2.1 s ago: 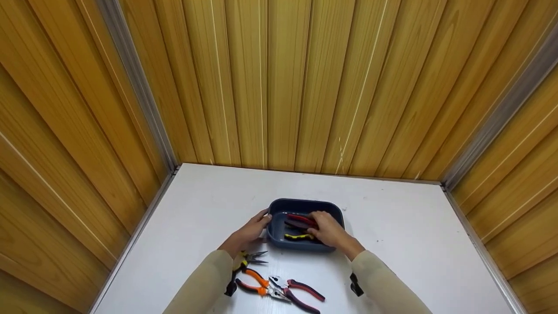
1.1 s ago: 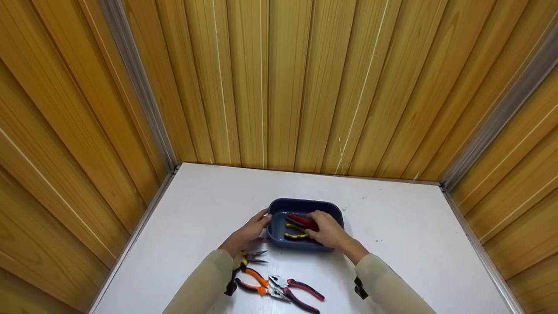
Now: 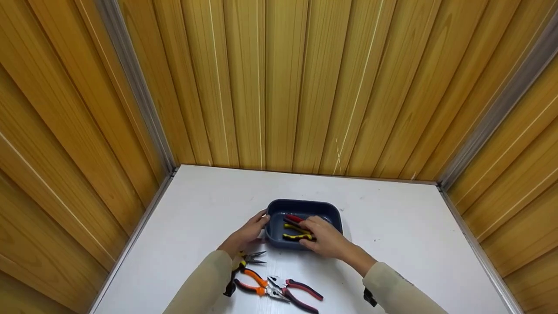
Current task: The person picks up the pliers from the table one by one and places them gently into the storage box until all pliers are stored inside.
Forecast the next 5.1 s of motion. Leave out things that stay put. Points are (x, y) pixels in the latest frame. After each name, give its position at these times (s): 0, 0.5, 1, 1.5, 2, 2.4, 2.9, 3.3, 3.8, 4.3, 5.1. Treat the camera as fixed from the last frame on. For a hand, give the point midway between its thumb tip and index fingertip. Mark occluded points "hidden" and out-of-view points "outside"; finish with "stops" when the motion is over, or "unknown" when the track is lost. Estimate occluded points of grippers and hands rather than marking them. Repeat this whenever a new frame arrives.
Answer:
right hand: (303, 236) (300, 244) (299, 251) (299, 265) (296, 278) (295, 288) (298, 298) (299, 301) (304, 294) stops

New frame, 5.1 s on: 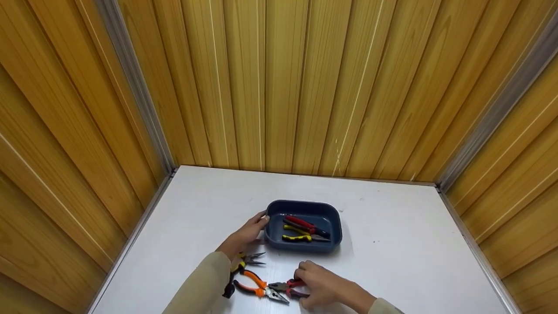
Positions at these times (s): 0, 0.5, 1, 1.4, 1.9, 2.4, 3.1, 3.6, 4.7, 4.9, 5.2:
red and black combination pliers: (290, 288) (291, 289) (291, 289) (290, 284) (290, 273) (293, 262) (296, 256) (298, 250) (301, 243) (301, 240) (301, 237)
right hand: (304, 296) (303, 297) (303, 296) (303, 288) (300, 276) (303, 267) (306, 260) (307, 255) (310, 247) (310, 244) (311, 241)

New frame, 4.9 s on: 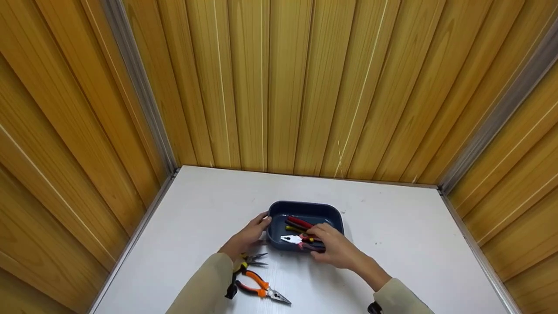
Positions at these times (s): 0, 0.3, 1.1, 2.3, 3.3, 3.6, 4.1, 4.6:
red and black combination pliers: (303, 242) (304, 239) (303, 229) (297, 226) (293, 235) stops
right hand: (313, 246) (313, 243) (311, 233) (304, 231) (302, 234) (301, 235) (297, 237) (290, 242)

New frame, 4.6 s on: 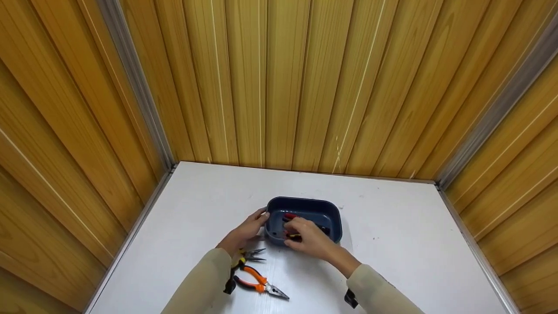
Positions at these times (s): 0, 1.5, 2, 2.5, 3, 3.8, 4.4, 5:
orange-handled long-nose pliers: (262, 285) (262, 285) (262, 285) (261, 284) (262, 285) (263, 284) (266, 282) (276, 269)
right hand: (288, 238) (272, 269) (267, 280) (264, 288) (266, 288) (268, 289) (272, 286) (281, 273)

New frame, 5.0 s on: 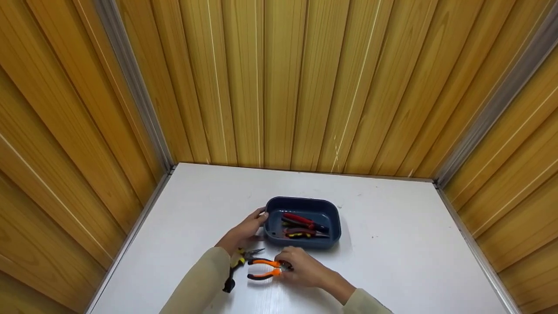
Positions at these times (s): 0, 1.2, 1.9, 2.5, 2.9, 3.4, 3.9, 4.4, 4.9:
orange-handled long-nose pliers: (276, 269) (301, 235) (310, 223) (314, 219) (315, 220) stops
right hand: (281, 272) (306, 238) (316, 228) (320, 222) (320, 223) (319, 226) (318, 229) (318, 227) (327, 220)

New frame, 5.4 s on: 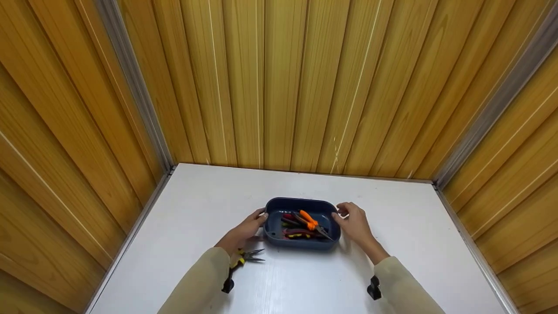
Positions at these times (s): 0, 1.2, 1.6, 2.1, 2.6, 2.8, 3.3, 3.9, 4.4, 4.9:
left hand: (272, 215) (272, 215) (271, 214) (271, 215) (272, 215) (272, 215) (272, 215) (265, 223) (258, 231) (250, 250)

